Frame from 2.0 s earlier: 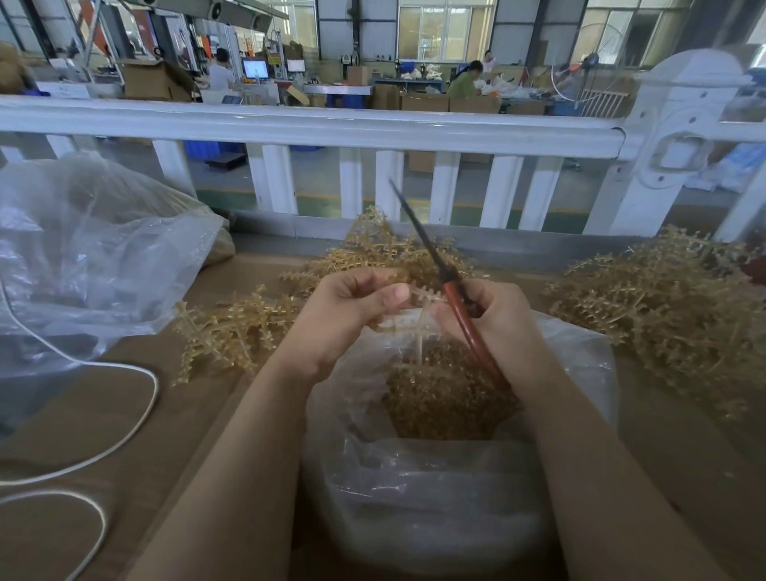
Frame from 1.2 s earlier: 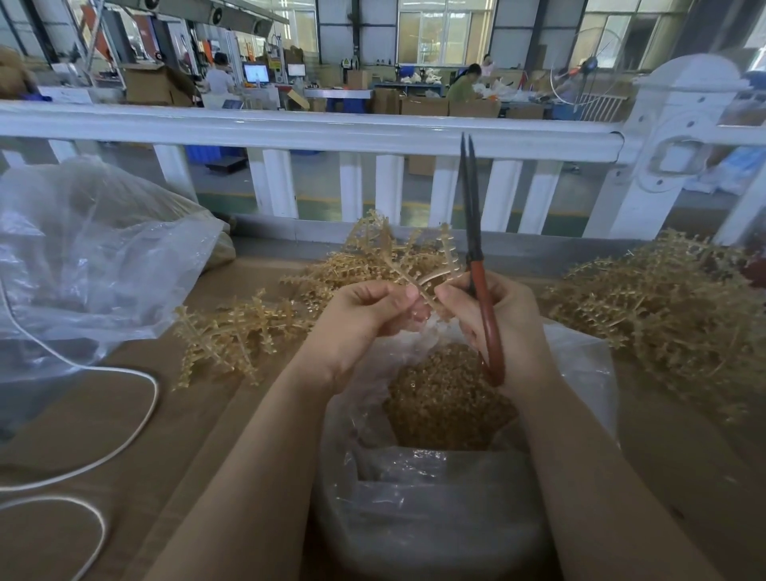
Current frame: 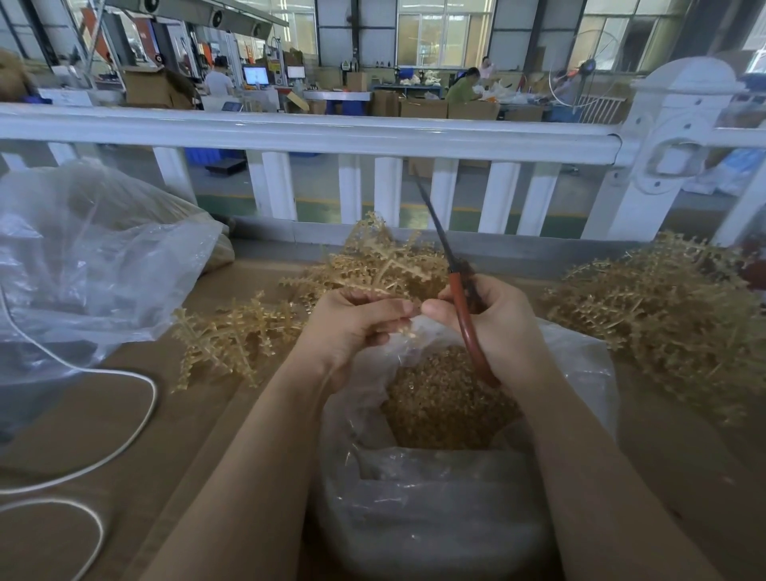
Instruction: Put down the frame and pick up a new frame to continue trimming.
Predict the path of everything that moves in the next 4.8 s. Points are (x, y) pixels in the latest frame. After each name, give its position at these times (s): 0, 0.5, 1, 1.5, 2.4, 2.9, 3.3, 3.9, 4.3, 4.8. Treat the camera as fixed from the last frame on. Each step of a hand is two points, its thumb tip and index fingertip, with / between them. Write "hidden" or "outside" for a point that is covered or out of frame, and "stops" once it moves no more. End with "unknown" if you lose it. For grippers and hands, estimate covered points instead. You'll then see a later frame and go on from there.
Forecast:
red-handled scissors: (456, 273) (438, 311) (436, 312) (436, 313) (438, 314) (438, 314) (437, 316) (436, 316) (441, 300) (445, 289)
gold plastic branch frame: (389, 287) (347, 271) (345, 269) (344, 269) (353, 270) (352, 276) (353, 282) (353, 282) (374, 300) (404, 306)
left hand: (415, 309)/(409, 310) (374, 295)/(374, 287) (377, 298)/(376, 287) (378, 298)/(379, 289) (393, 304)/(390, 297) (376, 297)/(379, 298) (375, 306)/(380, 297) (374, 301)/(373, 304) (386, 315)/(387, 305) (405, 320)/(405, 321)
right hand: (416, 302)/(436, 301) (404, 337)/(432, 319) (404, 340)/(435, 322) (408, 341)/(444, 335) (416, 341)/(449, 335) (414, 343)/(445, 332) (412, 344)/(440, 322) (415, 338)/(445, 329) (418, 328)/(442, 330) (424, 314)/(439, 321)

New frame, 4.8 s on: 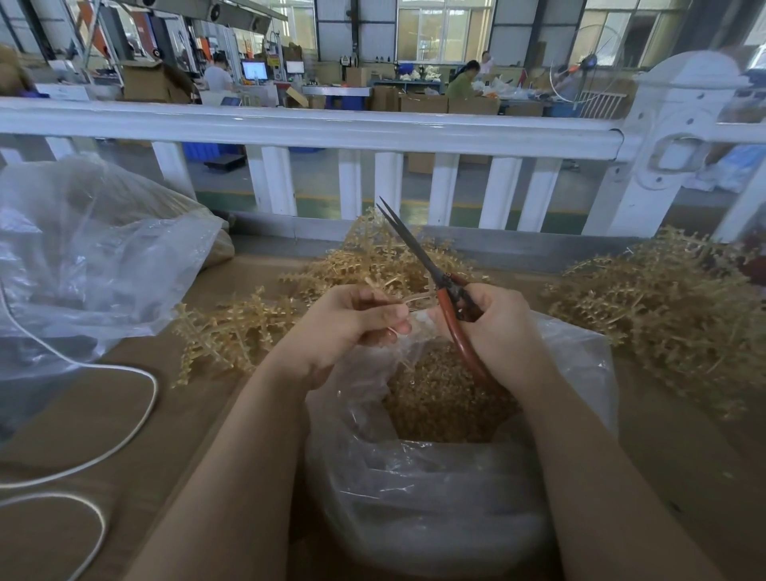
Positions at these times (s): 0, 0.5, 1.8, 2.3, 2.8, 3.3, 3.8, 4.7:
red-handled scissors: (445, 285) (440, 300) (440, 307) (443, 303) (441, 314) (441, 314) (437, 309) (433, 314)
gold plastic branch frame: (405, 302) (372, 276) (357, 271) (371, 275) (367, 270) (377, 271) (399, 278) (394, 280)
left hand: (406, 315)/(406, 317) (373, 283)/(379, 295) (351, 277)/(356, 286) (371, 281)/(373, 298) (356, 279)/(367, 290) (356, 285)/(363, 298) (382, 291)/(394, 298) (379, 301)/(393, 304)
right hand: (424, 310)/(440, 317) (408, 327)/(436, 314) (413, 328)/(441, 324) (424, 318)/(443, 319) (418, 331)/(457, 341) (417, 338)/(455, 337) (413, 330)/(444, 329) (407, 336)/(436, 338)

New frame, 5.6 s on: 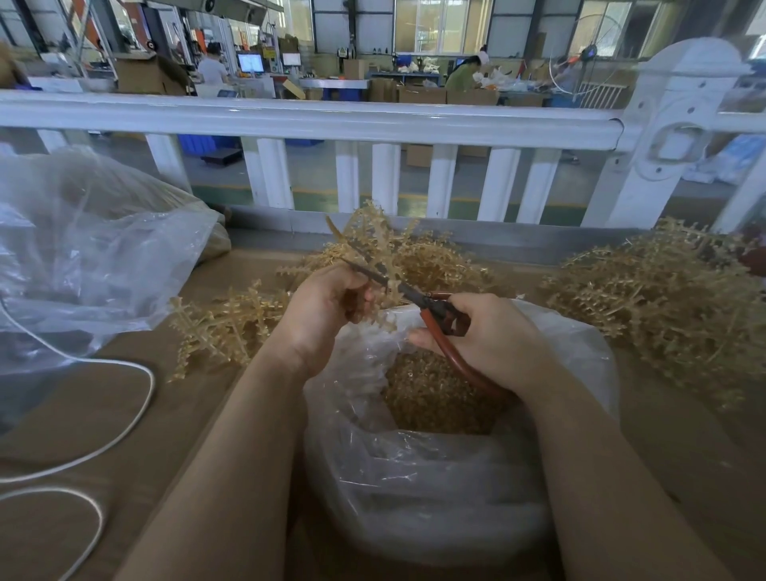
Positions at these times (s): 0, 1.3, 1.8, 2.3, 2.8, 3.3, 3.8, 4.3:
red-handled scissors: (432, 307) (451, 270) (445, 269) (437, 277) (442, 269) (439, 299) stops
gold plastic branch frame: (381, 273) (413, 287) (412, 294) (419, 312) (415, 303) (380, 282) (381, 287) (387, 291)
left hand: (363, 285)/(375, 291) (420, 301)/(427, 305) (417, 314)/(420, 316) (411, 325)/(420, 323) (416, 296)/(419, 306) (381, 277)/(379, 279) (380, 291)/(391, 283) (384, 285)/(393, 286)
right hand: (411, 330)/(433, 332) (425, 292)/(431, 292) (424, 299)/(428, 304) (420, 309)/(423, 314) (422, 292)/(431, 301) (408, 319)/(435, 303) (406, 323)/(437, 306) (407, 316)/(441, 309)

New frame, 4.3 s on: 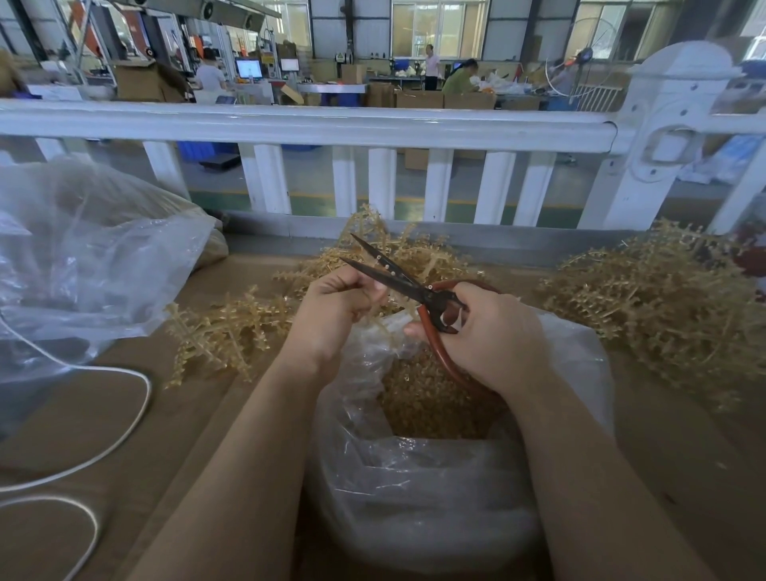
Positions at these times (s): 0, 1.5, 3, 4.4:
red-handled scissors: (432, 300) (434, 298) (443, 274) (431, 295)
gold plastic branch frame: (383, 295) (386, 297) (386, 293) (359, 273)
left hand: (380, 289)/(389, 289) (386, 286)/(398, 290) (372, 281)/(374, 288) (362, 273)/(364, 284)
right hand: (403, 320)/(437, 312) (405, 318)/(434, 308) (419, 302)/(432, 309) (403, 320)/(426, 304)

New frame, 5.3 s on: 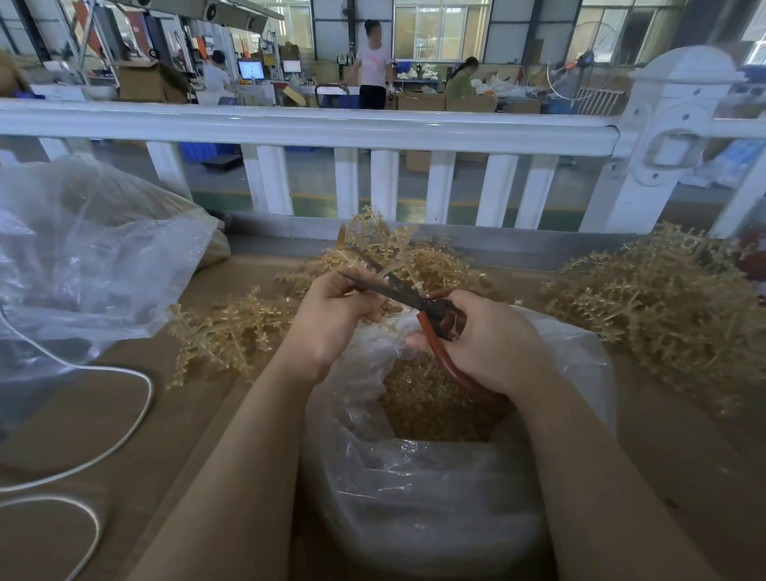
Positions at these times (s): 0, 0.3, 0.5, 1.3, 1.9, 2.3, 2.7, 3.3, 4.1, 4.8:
red-handled scissors: (431, 308) (431, 308) (431, 308) (431, 307) (429, 311) (428, 313) (432, 314) (453, 283) (460, 271) (487, 252)
gold plastic branch frame: (378, 278) (381, 278) (383, 281) (388, 283) (385, 282) (374, 277) (353, 263) (364, 268) (401, 284) (427, 278)
left hand: (373, 298)/(384, 294) (378, 297)/(384, 296) (381, 299)/(386, 297) (391, 302)/(394, 303) (382, 304)/(390, 305) (368, 304)/(381, 304) (347, 278)/(352, 277) (375, 277)/(386, 285) (401, 299)/(401, 305) (432, 312)/(430, 309)
right hand: (403, 333)/(439, 325) (401, 336)/(435, 327) (405, 337)/(438, 328) (403, 333)/(430, 323) (404, 338)/(430, 334) (403, 340)/(425, 333) (407, 345)/(430, 330) (435, 308)/(445, 315) (432, 298)/(435, 307) (452, 280)/(450, 286)

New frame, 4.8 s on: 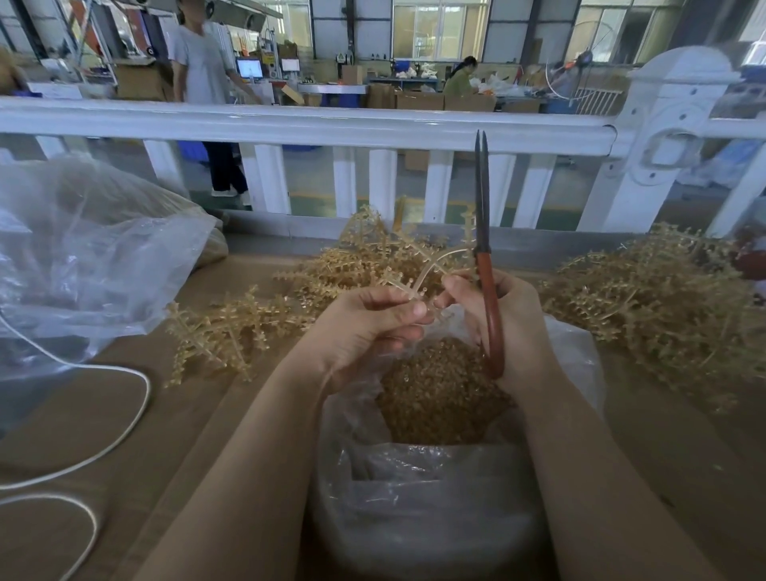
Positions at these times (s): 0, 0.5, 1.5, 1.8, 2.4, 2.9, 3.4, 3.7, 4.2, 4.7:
red-handled scissors: (483, 252) (475, 251) (436, 296) stops
gold plastic branch frame: (424, 278) (415, 272) (384, 268) (384, 268) (383, 267) (382, 267) (374, 260) stops
left hand: (428, 311)/(427, 309) (430, 308)/(423, 304) (394, 280)/(397, 277) (392, 281)/(394, 279) (393, 280)/(392, 275) (391, 283)/(390, 274) (392, 287)/(393, 272) (392, 291)/(392, 280) stops
right hand: (449, 280)/(447, 286) (438, 279)/(440, 284) (406, 327)/(431, 307) (408, 325)/(433, 301) (407, 325)/(432, 302) (408, 323)/(429, 307) (408, 323)/(434, 301) (408, 324)/(434, 304) (403, 328)/(430, 315) (409, 328)/(434, 317)

